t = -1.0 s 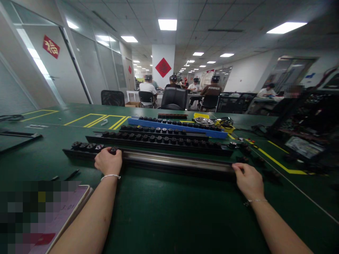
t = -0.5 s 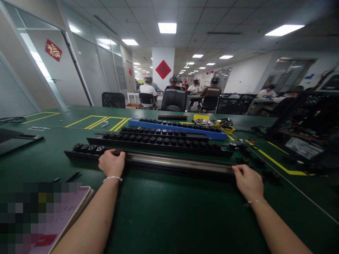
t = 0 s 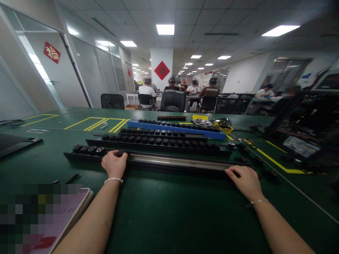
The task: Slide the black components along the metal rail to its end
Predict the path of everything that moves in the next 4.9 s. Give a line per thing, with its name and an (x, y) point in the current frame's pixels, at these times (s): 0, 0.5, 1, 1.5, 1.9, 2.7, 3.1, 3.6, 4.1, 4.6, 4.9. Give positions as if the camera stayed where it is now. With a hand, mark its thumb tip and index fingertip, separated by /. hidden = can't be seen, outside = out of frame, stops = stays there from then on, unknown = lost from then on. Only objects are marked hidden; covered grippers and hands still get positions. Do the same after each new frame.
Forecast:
black slider block component: (120, 154) (123, 154) (126, 154) (130, 153) (132, 154) (137, 155) (138, 155) (141, 155) (144, 155) (147, 156) (149, 156)
left hand: (124, 153)/(117, 152) (127, 153)/(121, 152) (129, 154)/(124, 153) (133, 154)/(128, 153) (136, 154)/(131, 154) (141, 155)/(136, 155) (142, 155)/(136, 156) (145, 156)/(139, 158) (147, 156)/(141, 158) (149, 157)/(144, 159) (149, 158)/(146, 159)

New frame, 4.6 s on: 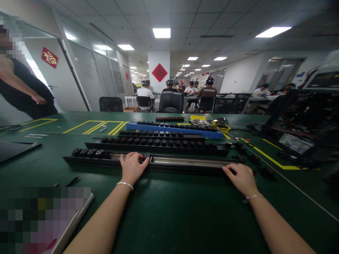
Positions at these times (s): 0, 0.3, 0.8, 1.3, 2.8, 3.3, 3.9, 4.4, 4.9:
black slider block component: (146, 157) (148, 157) (149, 157) (151, 157) (156, 158) (160, 158) (162, 158) (165, 158) (167, 159)
left hand: (147, 158)/(143, 160) (148, 159)/(145, 160) (148, 159)/(146, 160) (149, 159)/(148, 160) (152, 161)/(153, 160) (155, 163)/(157, 160) (155, 166)/(158, 159) (156, 167)/(160, 160) (158, 171)/(163, 160)
right hand: (223, 167)/(225, 172) (223, 167)/(224, 172) (223, 167)/(225, 172) (223, 167)/(224, 172) (172, 168)/(169, 158) (169, 173)/(164, 162) (171, 172)/(165, 162) (174, 171)/(167, 163) (175, 170)/(169, 163)

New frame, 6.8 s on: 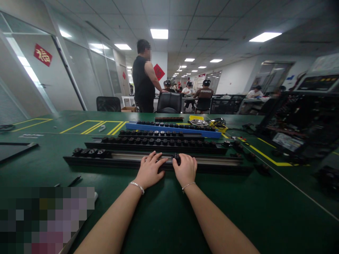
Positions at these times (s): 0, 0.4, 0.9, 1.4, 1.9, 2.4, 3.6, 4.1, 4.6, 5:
black slider block component: (177, 158) (181, 158) (185, 158) (189, 158) (193, 158) (197, 158) (205, 159) (209, 159) (212, 159) (216, 159)
right hand: (176, 159)/(177, 156) (180, 159)/(181, 157) (184, 159)/(185, 157) (187, 159)/(188, 157) (191, 159)/(192, 157) (195, 159)/(196, 157) (202, 160)/(203, 158) (206, 160)/(207, 158) (209, 160)/(210, 158) (213, 160)/(214, 159)

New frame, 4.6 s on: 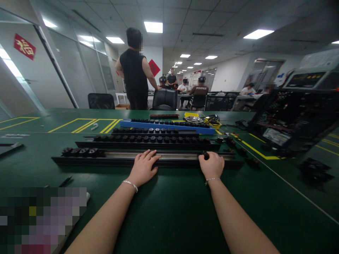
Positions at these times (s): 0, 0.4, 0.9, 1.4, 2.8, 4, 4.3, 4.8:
black slider block component: (206, 155) (209, 155) (210, 155) (213, 155) (221, 156) (227, 156) (232, 157) (237, 157)
right hand: (203, 156)/(204, 154) (206, 156)/(207, 155) (207, 156)/(209, 155) (209, 156)/(211, 155) (217, 156)/(219, 154) (223, 156)/(226, 155) (228, 157)/(230, 155) (233, 156)/(234, 155)

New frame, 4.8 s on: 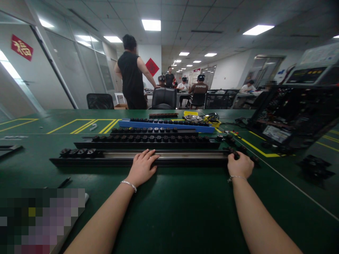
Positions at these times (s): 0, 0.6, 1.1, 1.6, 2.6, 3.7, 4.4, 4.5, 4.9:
black slider block component: (236, 155) (243, 155) (247, 155) (255, 158) (253, 155) stops
black slider block component: (92, 152) (92, 152) (92, 152) (92, 152) (92, 152) (100, 154) (101, 153) (101, 153) (105, 153)
left hand: (154, 166)/(159, 157) (154, 166)/(158, 157) (154, 166)/(158, 157) (154, 166)/(159, 156) (108, 154)/(100, 152) (105, 153)/(98, 152) (106, 153)/(99, 151) (107, 152)/(100, 151) (110, 152)/(101, 150)
right hand: (232, 154)/(234, 153) (239, 155)/(241, 153) (243, 154)/(245, 154) (249, 157)/(252, 158) (246, 153)/(247, 150) (215, 155)/(211, 150) stops

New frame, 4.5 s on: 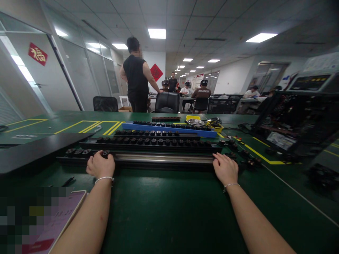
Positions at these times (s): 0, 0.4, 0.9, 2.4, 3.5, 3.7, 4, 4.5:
black slider block component: (105, 154) (108, 154) (112, 154) (121, 154) (127, 155) (128, 155) (129, 155) (131, 155)
left hand: (110, 153)/(104, 151) (113, 153)/(105, 151) (116, 154)/(108, 151) (124, 155)/(118, 152) (130, 155)/(125, 153) (131, 155)/(126, 153) (132, 155)/(126, 153) (134, 155)/(129, 153)

